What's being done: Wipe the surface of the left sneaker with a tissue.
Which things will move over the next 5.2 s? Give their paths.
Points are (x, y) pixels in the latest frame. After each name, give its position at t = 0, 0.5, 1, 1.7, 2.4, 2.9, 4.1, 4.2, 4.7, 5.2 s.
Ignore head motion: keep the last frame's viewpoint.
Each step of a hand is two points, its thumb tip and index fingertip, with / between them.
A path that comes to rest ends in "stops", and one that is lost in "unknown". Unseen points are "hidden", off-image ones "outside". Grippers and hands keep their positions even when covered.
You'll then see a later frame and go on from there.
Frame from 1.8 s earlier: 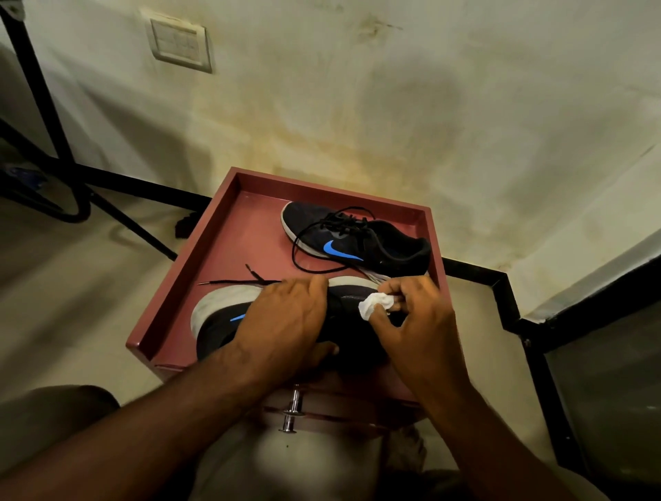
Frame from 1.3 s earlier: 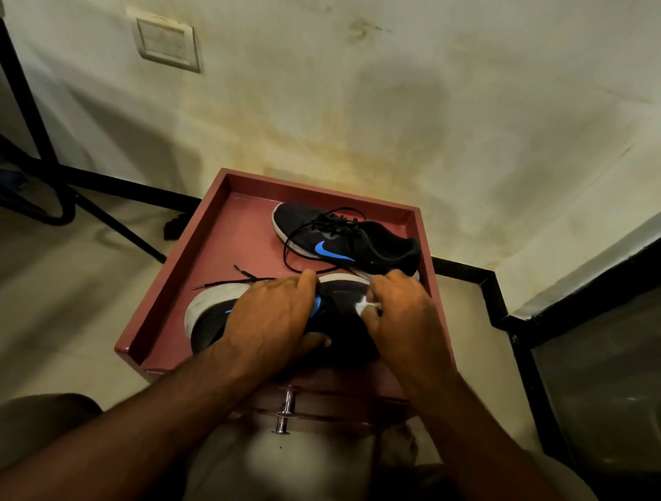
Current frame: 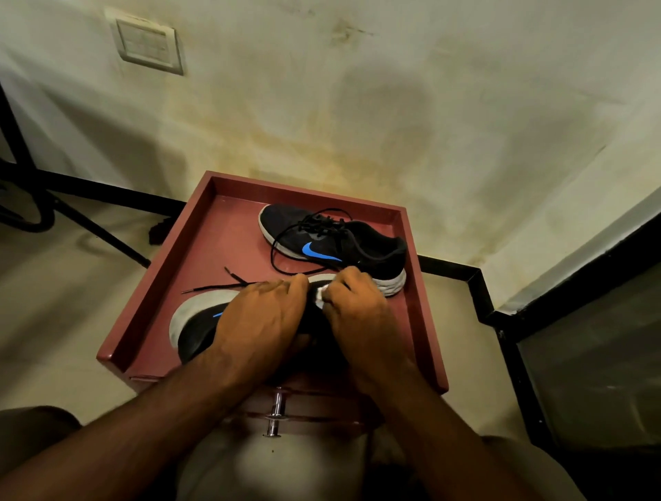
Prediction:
black sneaker with blue swoosh: (279, 320) (281, 317) (280, 317) (286, 313) (294, 302) (289, 303) (284, 318) (283, 317) (283, 312) (286, 311)
crumpled white tissue: (322, 296) (348, 328) (333, 291) (350, 321) (346, 319) (358, 291) (357, 305) (334, 297) (362, 320) (364, 309)
left hand: (314, 329)/(301, 295) (321, 322)/(303, 275) (318, 326)/(300, 282) (318, 331)/(306, 309) (259, 248)/(229, 249) (299, 314)/(272, 268) (289, 326)/(283, 301) (281, 324)/(283, 303) (299, 321)/(281, 284) (301, 319)/(281, 277)
right hand: (328, 300)/(327, 300) (355, 321)/(355, 326) (340, 294)/(336, 286) (357, 314)/(354, 314) (355, 326)/(351, 322) (368, 287)/(362, 282) (362, 300)/(358, 303) (340, 292)/(335, 292) (368, 318)/(365, 324) (367, 309)/(367, 311)

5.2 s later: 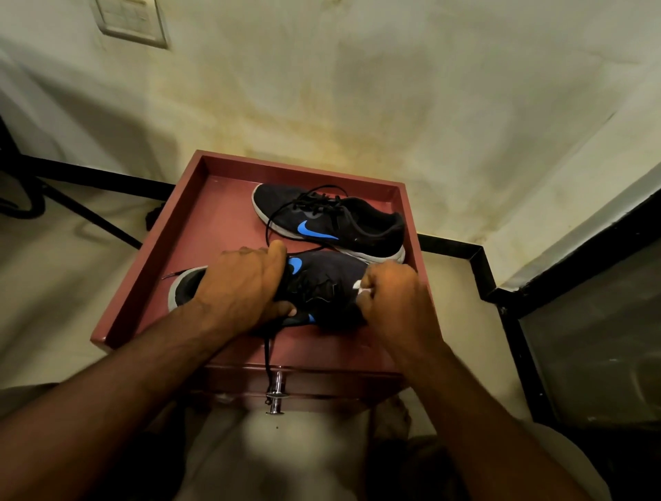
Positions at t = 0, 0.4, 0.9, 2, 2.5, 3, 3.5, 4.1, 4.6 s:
black sneaker with blue swoosh: (281, 290) (280, 294) (283, 289) (286, 286) (286, 288) (287, 283) (291, 282) (296, 287) (302, 295)
crumpled white tissue: (360, 287) (302, 268) (339, 295) (347, 286) (351, 287) (350, 284) (364, 256) (354, 260) (346, 273)
left hand: (297, 299)/(275, 257) (291, 318)/(275, 276) (298, 301)/(281, 256) (321, 323)/(300, 319) (311, 309)/(316, 313) (320, 289)/(324, 276) (253, 258)/(265, 239) (250, 277)/(265, 265) (286, 312)/(277, 281)
right hand: (364, 287)/(364, 288) (317, 277)/(312, 279) (349, 299)/(347, 309) (359, 281)/(354, 287) (359, 281)/(354, 287) (358, 279)/(356, 286) (365, 260)/(363, 254) (355, 264)/(354, 249) (348, 271)/(348, 259)

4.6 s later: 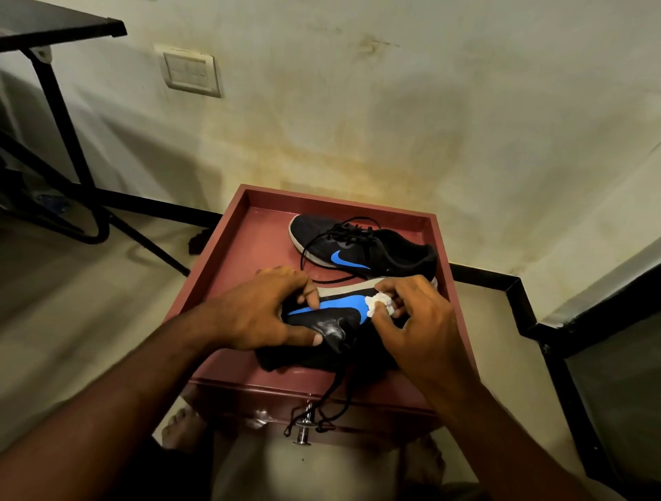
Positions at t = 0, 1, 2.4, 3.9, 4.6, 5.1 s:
black sneaker with blue swoosh: (336, 324) (347, 327) (345, 317) (324, 310) stops
crumpled white tissue: (379, 304) (317, 308) (419, 295) (398, 320) (401, 313) (404, 309)
left hand: (320, 340)/(312, 309) (304, 338)/(314, 303) (303, 324)/(316, 294) (290, 293)/(291, 280) (333, 302)/(319, 289) (330, 301)/(313, 290)
right hand: (380, 302)/(381, 290) (329, 325)/(327, 324) (422, 294)/(421, 294) (402, 316)/(402, 309) (370, 320)/(365, 320) (409, 313)/(403, 306)

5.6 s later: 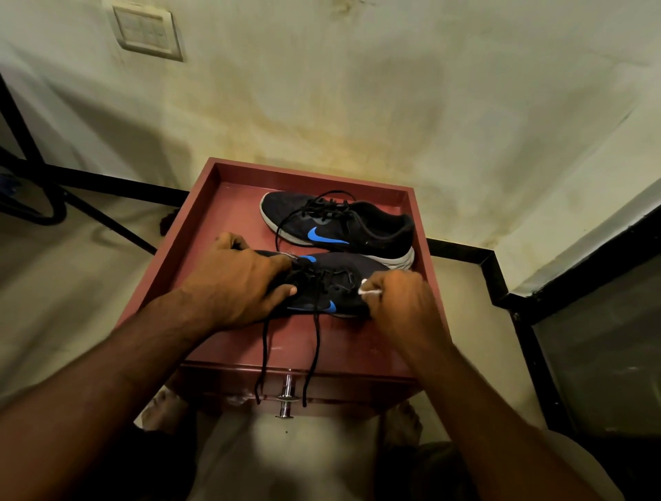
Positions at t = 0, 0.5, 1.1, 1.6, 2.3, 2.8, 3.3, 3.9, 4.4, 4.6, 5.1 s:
crumpled white tissue: (367, 289) (329, 299) (373, 284) (371, 292) (365, 294) (371, 292) (348, 305) (372, 290) (358, 296) (355, 295) (378, 286)
right hand: (373, 289)/(367, 293) (329, 303)/(321, 305) (374, 283)/(378, 289) (372, 290)/(367, 293) (373, 284)/(366, 289) (374, 289)/(369, 293) (342, 303)/(333, 305) (378, 288)/(374, 284) (354, 298)/(353, 289) (357, 293)/(358, 283) (383, 283)/(385, 279)

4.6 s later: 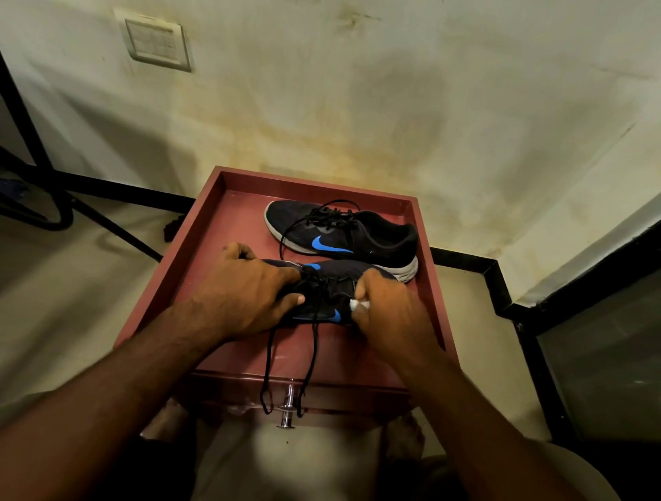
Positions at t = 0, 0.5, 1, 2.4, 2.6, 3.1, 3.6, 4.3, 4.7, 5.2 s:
crumpled white tissue: (358, 305) (382, 296) (354, 310) (368, 306) (365, 307) (365, 307) (370, 300) (283, 300) (293, 285) (284, 291)
left hand: (305, 294)/(293, 283) (304, 294)/(292, 283) (305, 294)/(295, 283) (298, 319)/(321, 304) (292, 305)/(326, 290) (237, 202)/(226, 220) (296, 309)/(267, 293) (299, 258)/(255, 283) (300, 258)/(259, 284) (301, 265)/(267, 291)
right hand: (361, 302)/(362, 292) (387, 292)/(389, 289) (351, 314)/(349, 307) (368, 308)/(367, 305) (366, 309)/(365, 305) (368, 310)/(365, 306) (368, 300)/(365, 298) (300, 310)/(289, 302) (307, 304)/(297, 294) (298, 311)/(288, 296)

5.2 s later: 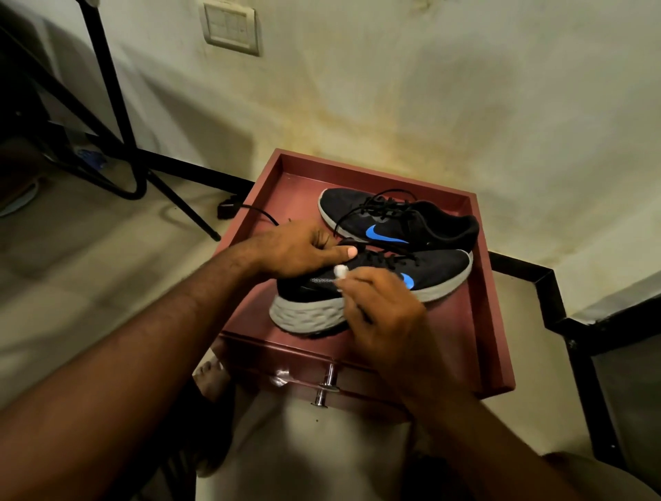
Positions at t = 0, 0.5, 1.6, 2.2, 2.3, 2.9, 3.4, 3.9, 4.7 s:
crumpled white tissue: (341, 273) (362, 275) (358, 285) (309, 290) (356, 279) (329, 275) (333, 283) (295, 286) (366, 284)
left hand: (359, 249)/(322, 271) (350, 242)/(324, 267) (345, 255)/(329, 276) (346, 268)/(321, 273) (346, 269)/(324, 281) (343, 270)/(325, 276) (340, 270)/(321, 273) (345, 265)/(326, 271) (353, 264)/(328, 270)
right hand: (353, 293)/(345, 278) (376, 288)/(368, 272) (355, 294)/(354, 275) (316, 302)/(316, 294) (356, 287)/(357, 278) (328, 283)/(323, 271) (338, 288)/(352, 279) (312, 291)/(334, 275) (352, 288)/(385, 284)

